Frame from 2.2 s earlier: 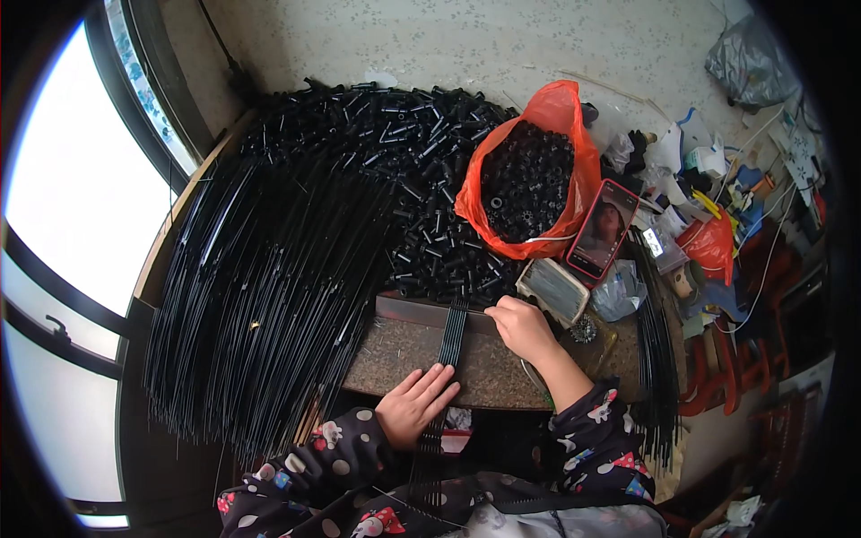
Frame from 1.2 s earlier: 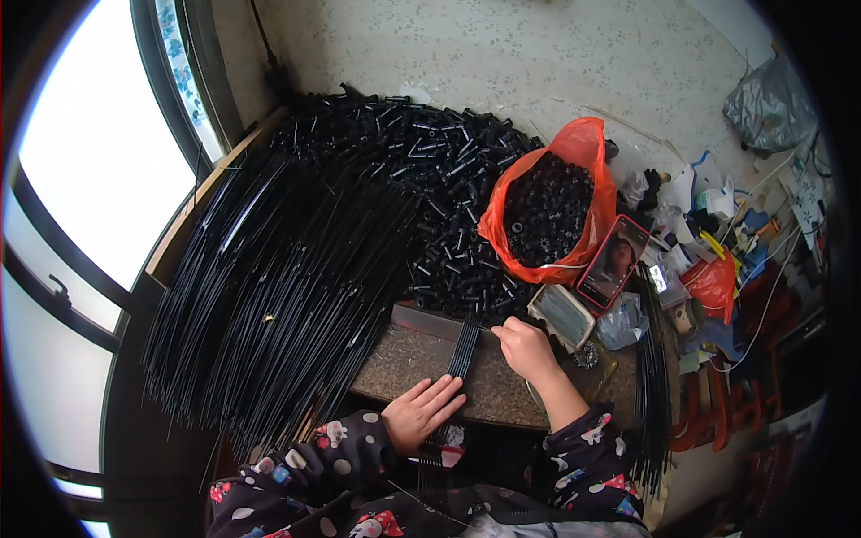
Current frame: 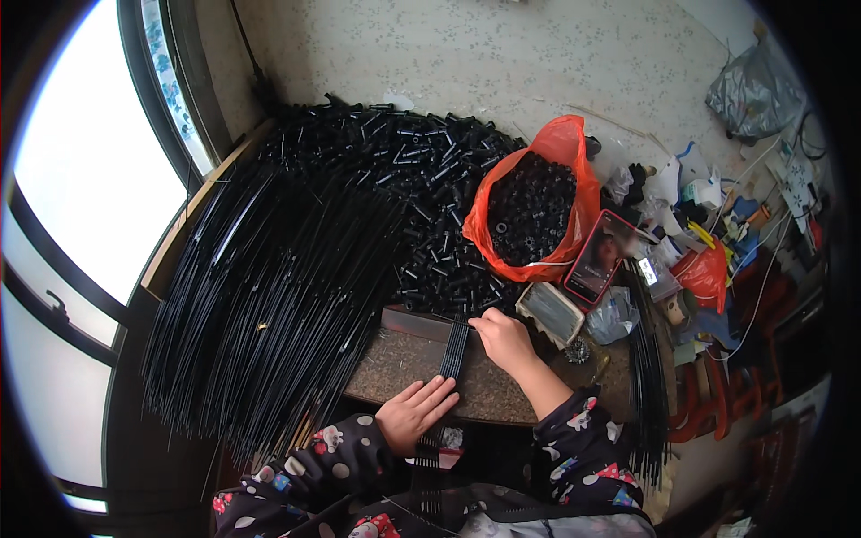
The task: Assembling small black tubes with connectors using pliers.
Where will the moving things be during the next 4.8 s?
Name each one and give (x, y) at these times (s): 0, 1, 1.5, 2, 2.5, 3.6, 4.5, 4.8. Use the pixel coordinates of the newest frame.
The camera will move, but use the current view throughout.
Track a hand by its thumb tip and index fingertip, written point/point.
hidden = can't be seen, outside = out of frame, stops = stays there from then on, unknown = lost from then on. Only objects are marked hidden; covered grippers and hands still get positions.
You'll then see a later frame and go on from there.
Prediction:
bundle of thin black ribs: (445, 386) (442, 394) (443, 393) (445, 394) (443, 394) (555, 457) (464, 417) (460, 453)
left hand: (432, 442)/(454, 393) (432, 451)/(453, 401) (437, 450)/(453, 400) (432, 448)/(455, 398) (434, 449)/(454, 397) (472, 442)/(472, 434) (495, 392)/(503, 365) (466, 440)/(502, 403)
right hand: (482, 325)/(477, 319) (496, 335)/(488, 330) (493, 332)/(487, 328) (486, 327)/(484, 323) (490, 327)/(482, 323) (634, 526)/(627, 472) (462, 417)/(447, 410) (480, 408)/(468, 402)

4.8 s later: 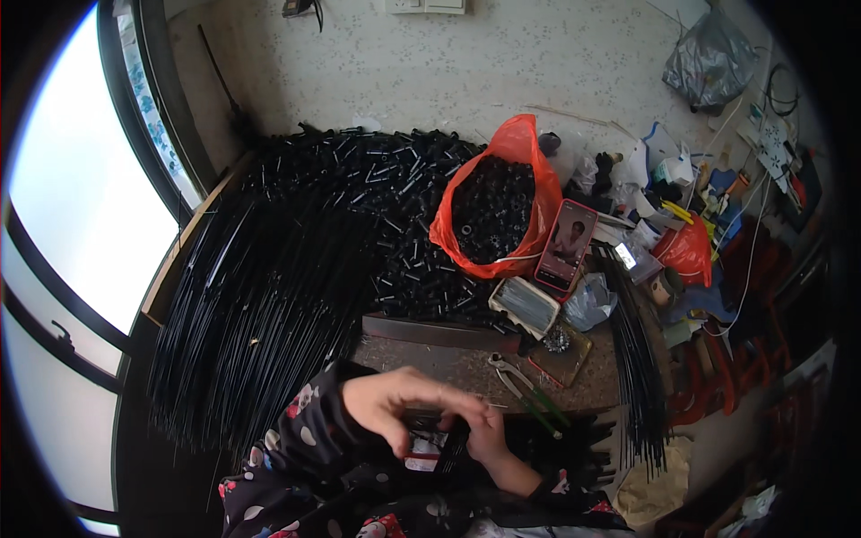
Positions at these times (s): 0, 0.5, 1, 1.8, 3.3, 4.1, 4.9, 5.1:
bundle of thin black ribs: (452, 447) (457, 435) (458, 448) (450, 465) (440, 489) stops
black plastic tube connector: hidden hidden hidden (435, 386) (430, 414) (427, 414) (433, 412) (430, 421)
black plastic tube connector: hidden hidden hidden (411, 378) (388, 407) (383, 410) (412, 431) (388, 422)
thin silver wire: hidden (470, 395) (470, 403) (475, 418) (448, 420) (446, 419) (445, 415) (444, 422)
left hand: (439, 418)/(477, 386) (410, 229)/(402, 220) (418, 248)/(407, 241) (437, 374)/(438, 377) (417, 421)/(423, 411) (416, 425)/(420, 412) (432, 426)/(431, 408) (426, 432)/(432, 422)
right hand: (469, 402)/(457, 397) (469, 394)/(456, 395) (469, 405)/(464, 401) (461, 421)/(457, 416) (444, 423)/(451, 417) (441, 426)/(448, 418) (447, 422)/(446, 419) (440, 432)/(424, 425)

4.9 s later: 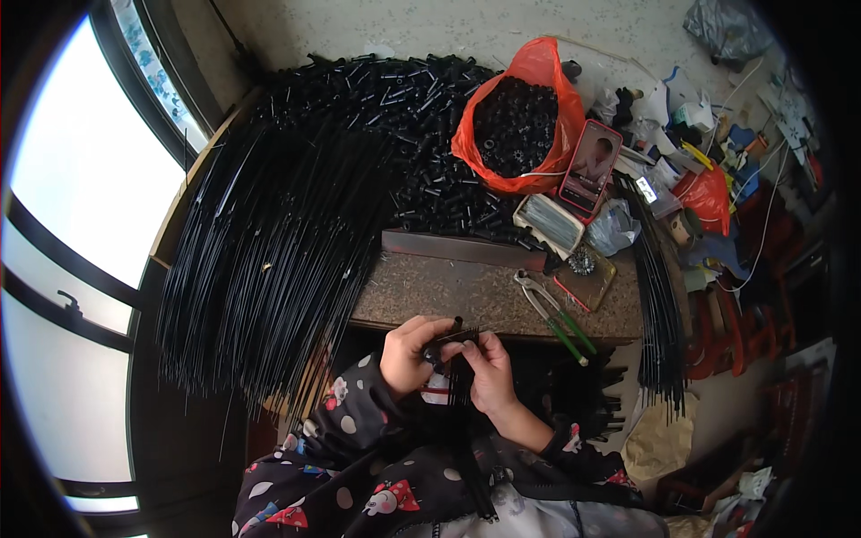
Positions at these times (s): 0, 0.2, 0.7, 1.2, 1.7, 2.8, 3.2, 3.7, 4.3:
bundle of thin black ribs: (463, 414) (458, 417) (455, 429) (460, 413) (458, 427) (466, 435) (475, 451) (463, 436) (442, 380)
black plastic tube connector: (455, 331) (452, 341) (444, 360) (457, 309) (458, 317) (481, 350) (476, 386) (457, 423) (466, 342)
black plastic tube connector: (432, 354) (407, 343) (405, 345) hidden hidden hidden hidden hidden hidden
thin silver wire: (467, 335) (467, 342) (463, 348) (479, 341) (474, 338) (481, 361) (488, 373) (476, 403) hidden
left hand: (454, 347)/(452, 328) (448, 353)/(454, 343) (431, 363)/(443, 351) (464, 324)/(472, 303) (460, 332)/(457, 315) (458, 383)/(466, 353) (451, 404)/(456, 396) (445, 413)/(447, 406) (461, 379)/(462, 355)
right hand: (469, 343)/(467, 340) (463, 353)/(445, 347) (454, 371)/(441, 368) (466, 357)/(463, 358) (462, 355)/(456, 355) (478, 374)/(465, 352) (474, 413)/(456, 387) (461, 419)/(448, 402) (461, 376)/(464, 361)

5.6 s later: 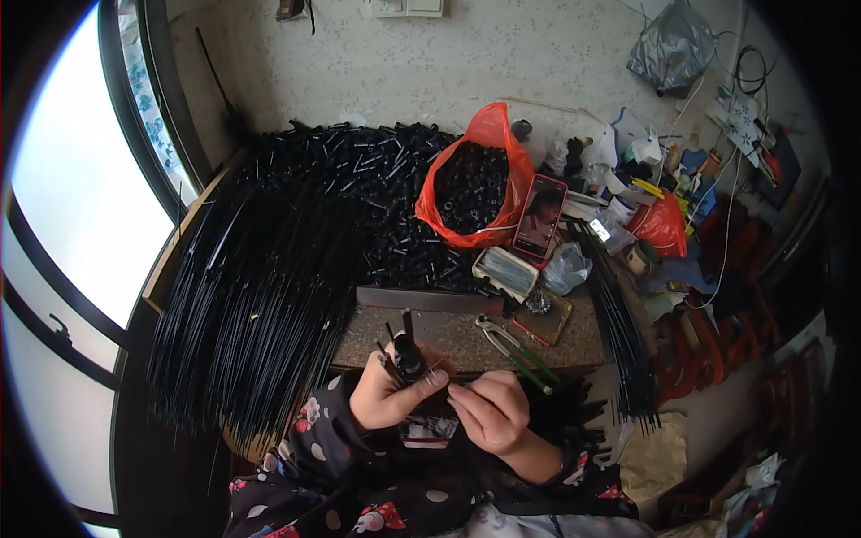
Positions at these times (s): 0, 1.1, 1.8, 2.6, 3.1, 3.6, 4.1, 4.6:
bundle of thin black ribs: (404, 377) (366, 354) (384, 340) (374, 340) (355, 345) (350, 355) stops
green-handled pliers: (515, 351) (456, 395) (465, 394) (456, 401) (457, 390) (448, 400) stops
black plastic tube connector: (408, 356) (373, 332) (404, 313) (390, 317) (365, 324) (353, 335) (358, 351) (356, 346)
thin silver wire: (436, 375) (400, 364) hidden hidden (402, 353) (394, 355) stops
left hand: (438, 375)/(431, 361) (418, 408)/(408, 308) (430, 392)/(417, 330) (426, 387)/(411, 336) (425, 362)/(409, 331) (418, 365)/(398, 334) (420, 373)/(398, 347) (418, 369)/(394, 346)
right hand: (458, 391)/(464, 381) (508, 430)/(502, 436) (465, 431)/(457, 399) (460, 439)/(440, 412) (444, 423)/(442, 410) (445, 433)/(443, 418) stops

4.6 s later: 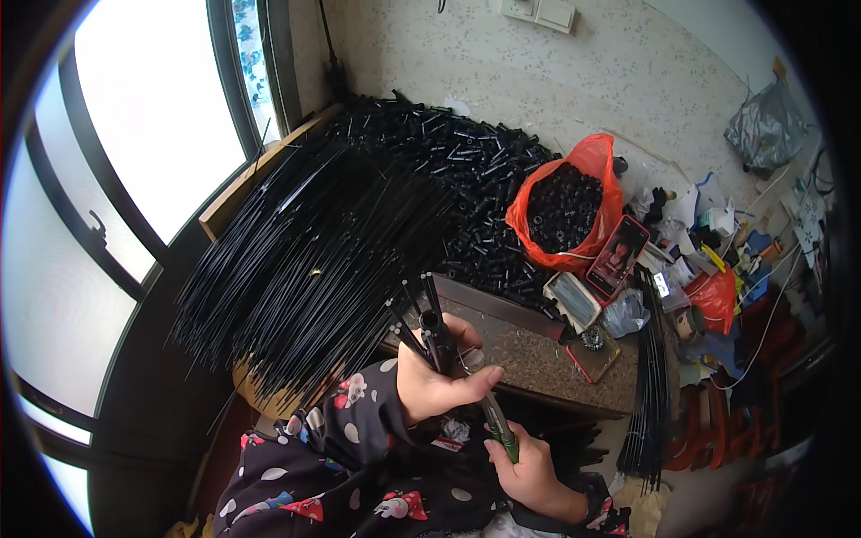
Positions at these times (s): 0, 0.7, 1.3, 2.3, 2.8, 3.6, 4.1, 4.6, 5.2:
bundle of thin black ribs: (425, 350) (414, 343) (433, 341) (450, 350) (459, 346) (471, 346) (469, 349) (488, 352) (488, 377)
green-handled pliers: (494, 412) (524, 387) (494, 426) (491, 429) (501, 423) (499, 416) (597, 324) (572, 326) (606, 319)
black plastic tube connector: (436, 336) (428, 335) (458, 330) (473, 342) (490, 337) (493, 336) (480, 339) (499, 347) (503, 371)
left hand: (492, 375)/(474, 346) (454, 376)/(452, 357) (451, 368)/(461, 348) (486, 400)/(489, 358) (493, 415)/(494, 343) (520, 383)/(501, 359) (519, 376)/(512, 339) (524, 383)/(523, 356) (526, 407)/(526, 379)
right hand: (486, 445)/(492, 428) (538, 434)/(544, 418) (534, 456)/(503, 464) (485, 468)/(478, 452) (504, 476)/(488, 458) (488, 454)/(476, 434) (594, 348)/(601, 340) (597, 344)/(595, 338) (598, 344)/(605, 336)

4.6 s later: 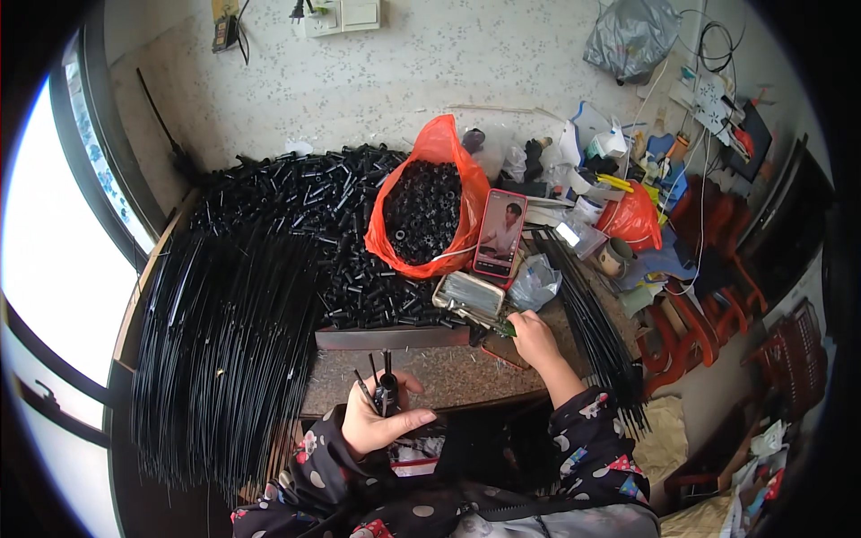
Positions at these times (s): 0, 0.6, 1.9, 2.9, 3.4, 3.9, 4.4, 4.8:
bundle of thin black ribs: (378, 402) (382, 430) (305, 413) (322, 415) (336, 422) (224, 432) (516, 421) (435, 446)
green-handled pliers: (484, 320) (515, 303) (434, 424) (414, 447) (440, 412) (468, 371) (461, 381) (461, 381)
black plastic tube connector: (387, 393) (394, 419) (298, 384) (334, 395) (345, 406) (167, 412) hidden hidden
left hand: (429, 418)/(417, 391) (435, 444)/(422, 418) (361, 448)/(342, 356) (391, 437)/(366, 407) (383, 425)/(369, 400) (203, 427)/(220, 428) (387, 428)/(411, 430) (425, 426)/(425, 412)
right hand: (517, 327)/(513, 322) (516, 329)/(519, 319) (445, 468)/(443, 461) (433, 469)/(419, 436) (456, 439)/(453, 418) (476, 390)/(493, 369) (669, 397)/(633, 376) (456, 432)/(455, 416)

